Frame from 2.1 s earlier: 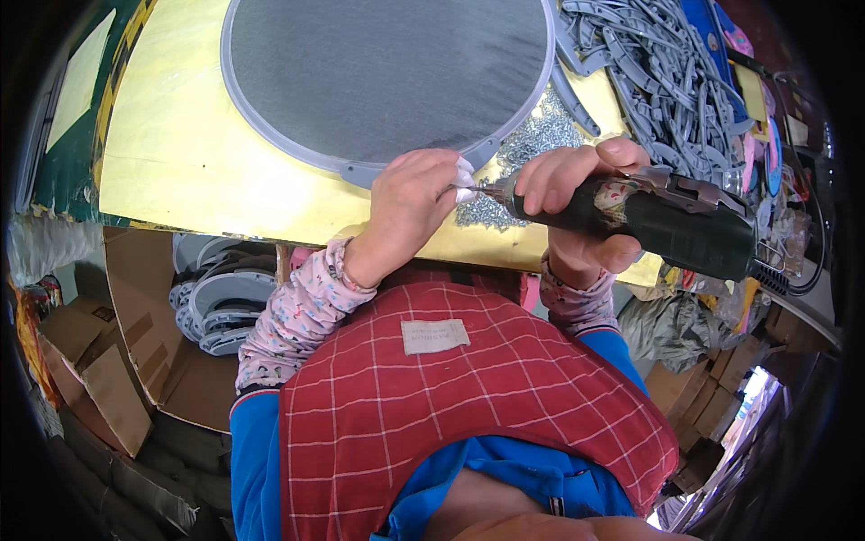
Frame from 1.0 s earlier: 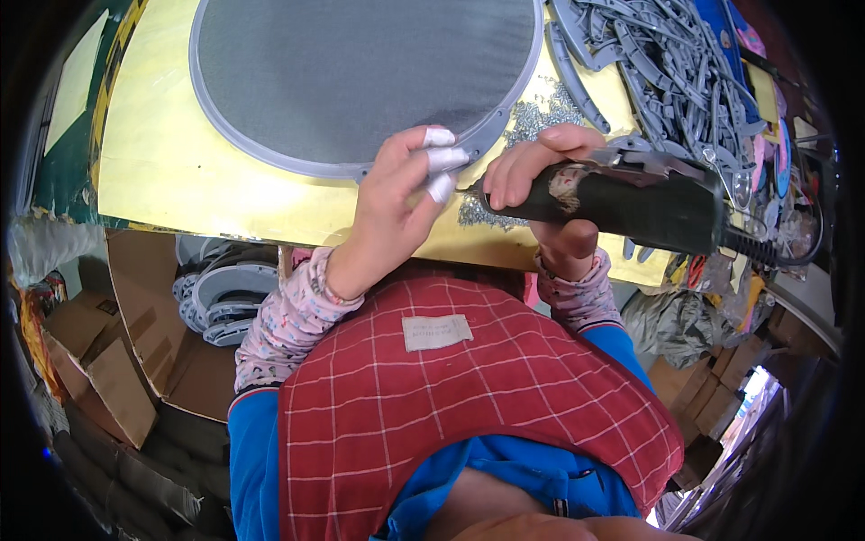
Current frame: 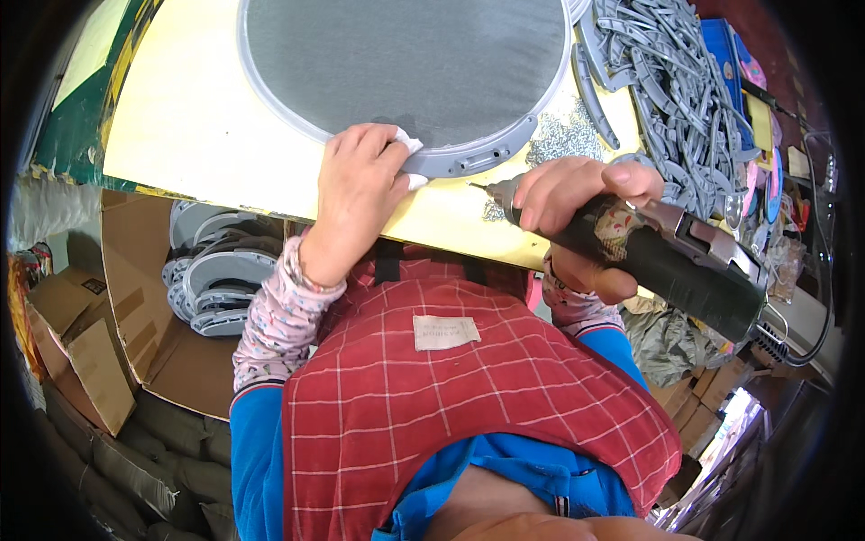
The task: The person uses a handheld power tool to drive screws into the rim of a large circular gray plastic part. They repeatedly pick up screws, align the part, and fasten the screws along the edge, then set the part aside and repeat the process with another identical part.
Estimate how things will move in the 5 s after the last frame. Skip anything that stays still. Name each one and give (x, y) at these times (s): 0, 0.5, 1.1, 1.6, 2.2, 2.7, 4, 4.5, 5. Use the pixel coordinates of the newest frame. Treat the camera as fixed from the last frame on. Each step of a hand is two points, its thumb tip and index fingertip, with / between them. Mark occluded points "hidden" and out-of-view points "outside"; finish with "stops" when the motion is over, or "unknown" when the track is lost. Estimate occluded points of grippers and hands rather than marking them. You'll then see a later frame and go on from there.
dark green electric screwdriver: (642, 253) (612, 204) (651, 246) (651, 249) (622, 162) (631, 131) hidden (637, 172) (637, 172)
round gray mesh screen: (404, 43) (402, 49) (418, 56) (424, 53) (422, 51) (431, 32) (109, 97) stops
round gray mesh screen: hidden hidden hidden hidden hidden outside outside (424, 33) (430, 33)
curved gray ribbed handle half: hidden hidden hidden hidden hidden hidden (415, 164) (413, 166) (401, 179)
left hand: (412, 180)/(420, 150) (397, 176)/(408, 150) (457, 203)/(469, 186) (463, 202)/(475, 174) (451, 191)/(449, 149) (420, 159)/(433, 136) (412, 192)/(428, 167) (401, 199)/(414, 174) (389, 199)/(410, 178)
right hand: (612, 330)/(612, 156) (546, 239)/(510, 123) (640, 301)/(621, 161) (639, 307)/(627, 172) (544, 210)/(519, 120) (599, 154)/(628, 126) (550, 44)/(545, 30) (525, 143)/(522, 137) (526, 156)/(520, 140)

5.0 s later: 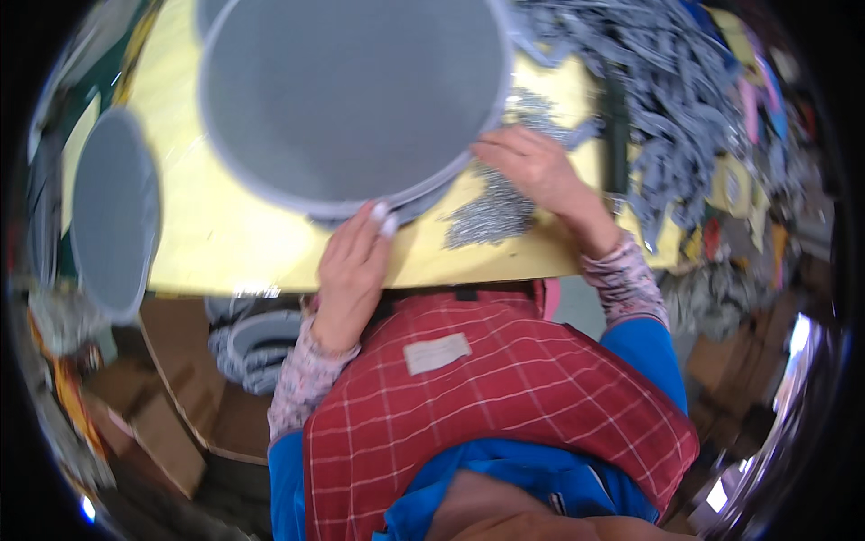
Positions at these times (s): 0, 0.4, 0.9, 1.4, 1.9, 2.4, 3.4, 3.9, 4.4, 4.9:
dark green electric screwdriver: (615, 135) (615, 135) (615, 135) (615, 135) (615, 135) (615, 135) (681, 232) (655, 237) (626, 249) (582, 214)
round gray mesh screen: (355, 84) (379, 64) (373, 64) (388, 63) (388, 63) (384, 79) (400, 96) (380, 104) (376, 101) (368, 107)
curved gray handle cover: hidden hidden hidden (407, 262) (430, 249) (402, 208) (425, 211) stops
left hand: (377, 241)/(391, 218) (383, 238)/(393, 223) (376, 233)/(384, 216) (387, 214)/(419, 179) (432, 268)/(438, 233) (398, 233)/(421, 195) (425, 221)/(454, 193) (475, 234)/(477, 207) (465, 228)/(475, 202) (460, 224)/(471, 191)
right hand: (498, 162)/(486, 149) (581, 87)/(583, 78) outside (458, 297)/(445, 291) (479, 217)/(466, 200) (481, 175)/(471, 160) (673, 258)/(652, 160) (670, 300)/(658, 163) (621, 310)/(601, 167) (551, 259)/(502, 154)

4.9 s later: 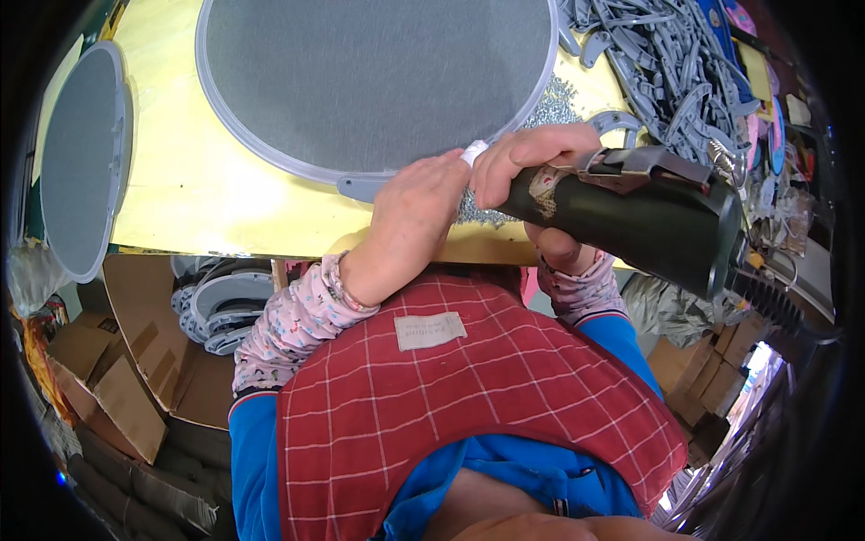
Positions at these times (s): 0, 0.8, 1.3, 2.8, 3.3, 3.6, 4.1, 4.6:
dark green electric screwdriver: (615, 216) (654, 235) (651, 256) (658, 239) (647, 258) (598, 211) (610, 203) (645, 270)
round gray mesh screen: (377, 57) (386, 50) (390, 49) (386, 42) (379, 39) (371, 46) (387, 46) (397, 50)
curved gray handle cover: (419, 179) (426, 177) (427, 177) (431, 170) (445, 168) (439, 169) (463, 165) (487, 160)
left hand: (453, 198)/(471, 166) (459, 199)/(468, 176) (457, 191)/(467, 176) (461, 190)/(469, 167) (398, 185)/(398, 158) (404, 185)/(409, 158) (426, 187)/(435, 164) (455, 203)/(458, 187)
right hand: (574, 259)/(528, 133) (652, 300)/(642, 149) (632, 314)/(631, 158) (646, 318)/(621, 137) (623, 329)/(624, 147) (559, 266)/(513, 130) (589, 255)/(538, 111) (623, 339)/(618, 178)

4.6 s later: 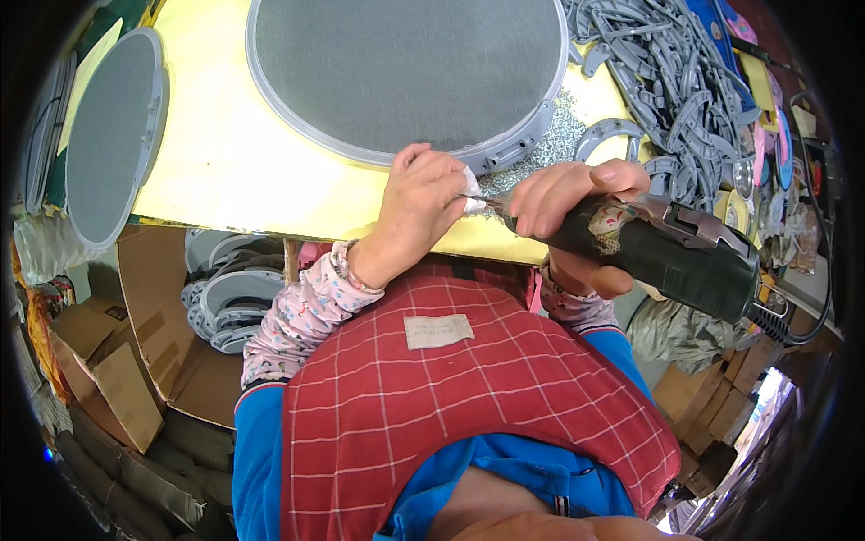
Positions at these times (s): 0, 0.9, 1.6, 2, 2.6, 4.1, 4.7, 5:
dark green electric screwdriver: (638, 246) (521, 80) (633, 122) (624, 125) stops
round gray mesh screen: (407, 51) (396, 51) outside (103, 131) (115, 125) stops
round gray mesh screen: hidden hidden outside outside outside (386, 19) (374, 42) (391, 35)
curved gray handle cover: (489, 158) (461, 171) (356, 77) (131, 136) (158, 88) stops
curved gray ribbed handle half: hidden hidden hidden hidden (586, 65) (394, 171) (395, 172) (400, 178)
left hand: (461, 204)/(464, 186) (432, 187)/(426, 154) (250, 77)/(257, 34) (112, 196)/(109, 175) (274, 168)/(272, 134) (389, 201)/(398, 184) (382, 199)/(396, 176) (382, 201)/(393, 182)
right hand: (621, 319)/(603, 155) (492, 176)/(456, 87) (597, 145)/(636, 121) (639, 100)/(649, 90) (608, 136)/(622, 115) (514, 100)/(512, 93) (508, 124)/(506, 115) (513, 137)/(511, 124)

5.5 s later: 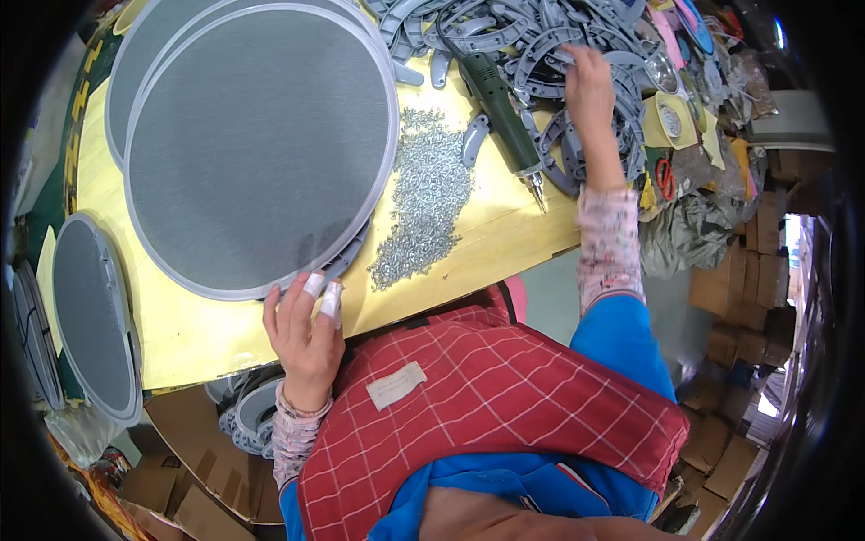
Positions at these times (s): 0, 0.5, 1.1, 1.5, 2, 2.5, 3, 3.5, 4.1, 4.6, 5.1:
dark green electric screwdriver: (501, 115) (501, 115) (501, 115) (501, 115) (488, 91) (588, 175) (551, 192) (471, 261) (417, 135) (441, 126) (489, 212)
round gray mesh screen: (261, 151) (256, 166) (259, 165) (256, 168) (262, 155) (267, 166) (246, 198) stops
curved gray ribbed handle half: (338, 268) (319, 282) hidden hidden hidden hidden hidden hidden hidden hidden hidden
curved gray handle cover: (543, 49) (456, 203) (329, 263) (332, 265) (325, 262) (340, 262) (340, 258) (343, 254) (343, 259) (349, 253) (347, 249)
left hand: (325, 305)/(331, 288) (396, 339)/(392, 309) (334, 280)/(327, 255) (336, 279)/(336, 246) (330, 274)/(341, 240) (342, 268)/(355, 234) (377, 264)/(380, 232) (376, 262)/(375, 246) (365, 263)/(369, 233) (377, 251)/(379, 226) (382, 252)/(376, 235)
right hand: (573, 64)/(563, 48) (516, 180)/(499, 169) (398, 201)/(378, 190) (394, 201)/(375, 190) (480, 120)/(507, 78) (575, 198)/(536, 116) (607, 234)/(536, 105) (511, 308)/(424, 184) (396, 186)/(360, 106) (433, 163)/(383, 91) (538, 265)/(433, 145)

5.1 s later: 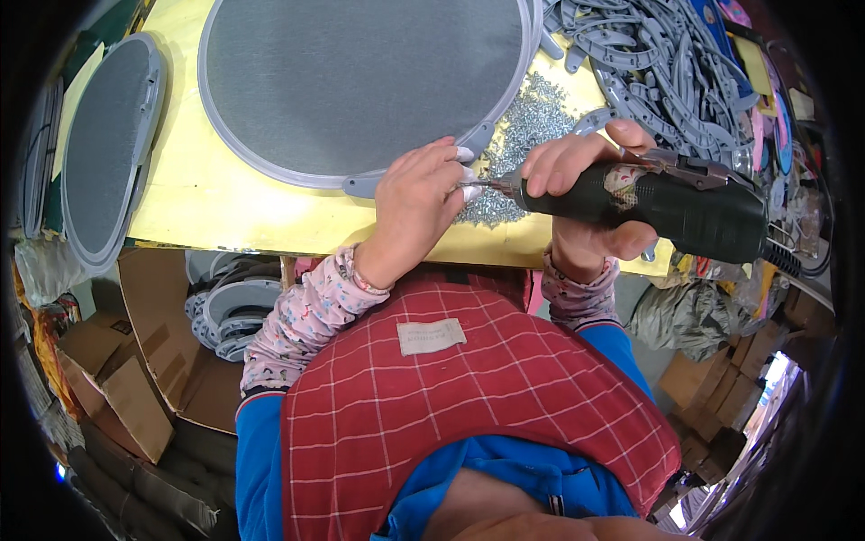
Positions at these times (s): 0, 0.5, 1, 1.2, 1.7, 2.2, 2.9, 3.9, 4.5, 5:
dark green electric screwdriver: (646, 200) (641, 231) (625, 210) (591, 201) (642, 219) (625, 247) (587, 196) (603, 235) (605, 235) (561, 219)
curved gray handle cover: (426, 173) (425, 172) (429, 172) (427, 176) (432, 174) (437, 171) (461, 160) (474, 156) (474, 153) (460, 155)
left hand: (458, 193)/(464, 173) (459, 189)/(464, 171) (455, 200)/(452, 188) (460, 202)/(459, 186) (460, 201)/(463, 177) (396, 197)/(396, 171) (411, 196)/(416, 170) (434, 199)/(441, 190) (428, 209)/(429, 192) (406, 194)/(395, 137)
right hand: (655, 268)/(612, 116) (626, 298)/(601, 123) (596, 266)/(568, 109) (546, 240)/(517, 119) (644, 299)/(609, 130) (614, 329)/(600, 144) (569, 257)/(529, 113) (600, 281)/(573, 154) (623, 295)/(599, 142) (532, 279)/(505, 116)

